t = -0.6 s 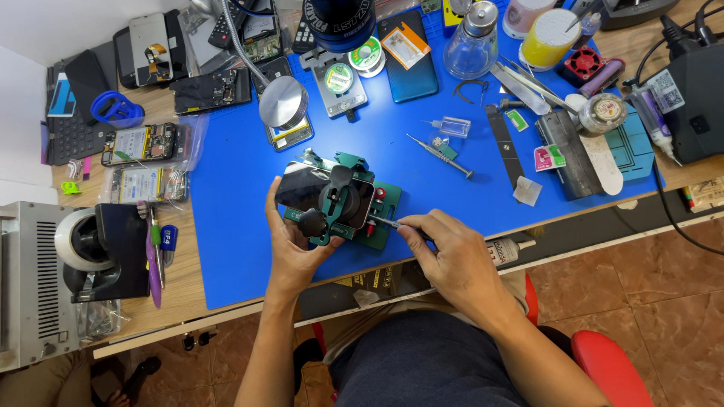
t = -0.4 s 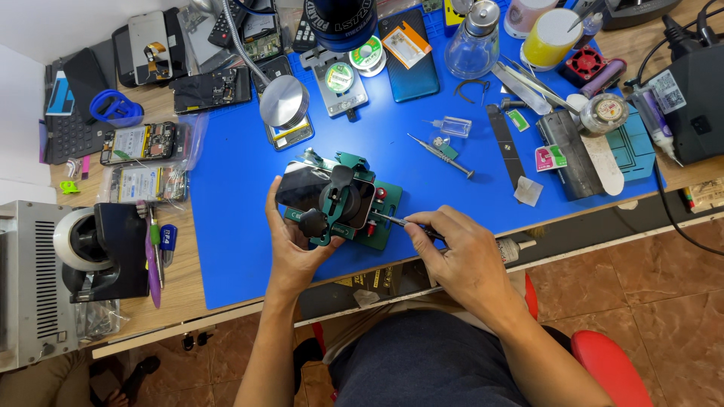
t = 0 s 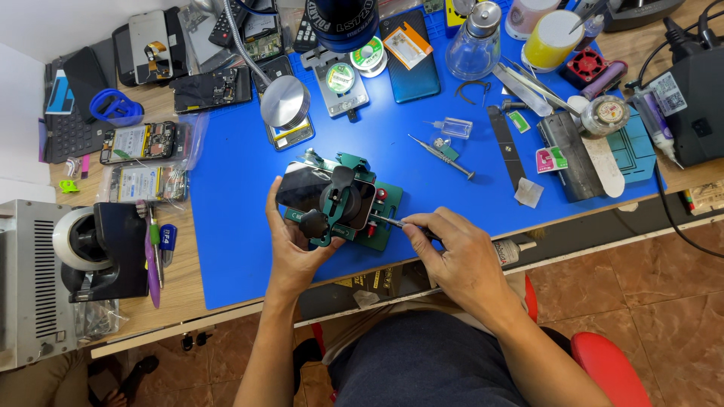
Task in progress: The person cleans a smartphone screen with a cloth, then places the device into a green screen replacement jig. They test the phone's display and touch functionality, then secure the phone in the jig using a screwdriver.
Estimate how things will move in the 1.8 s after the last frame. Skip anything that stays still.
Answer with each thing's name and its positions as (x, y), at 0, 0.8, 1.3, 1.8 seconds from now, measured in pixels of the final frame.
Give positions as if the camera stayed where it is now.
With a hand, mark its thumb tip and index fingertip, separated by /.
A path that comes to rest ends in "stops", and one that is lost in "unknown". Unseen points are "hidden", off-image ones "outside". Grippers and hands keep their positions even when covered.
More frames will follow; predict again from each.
green screen jig with clamped smartphone: (339, 203) (340, 205) (338, 204) (318, 199)
metal screwdriver with dark handle: (407, 226) (406, 228) (404, 226) (384, 195)
left hand: (347, 244)/(274, 181) (346, 244)/(274, 181) (347, 245)/(274, 181) (339, 236)/(252, 196)
right hand: (406, 234)/(404, 232) (403, 238)/(399, 234) (400, 235)/(408, 234) (387, 196)/(396, 203)

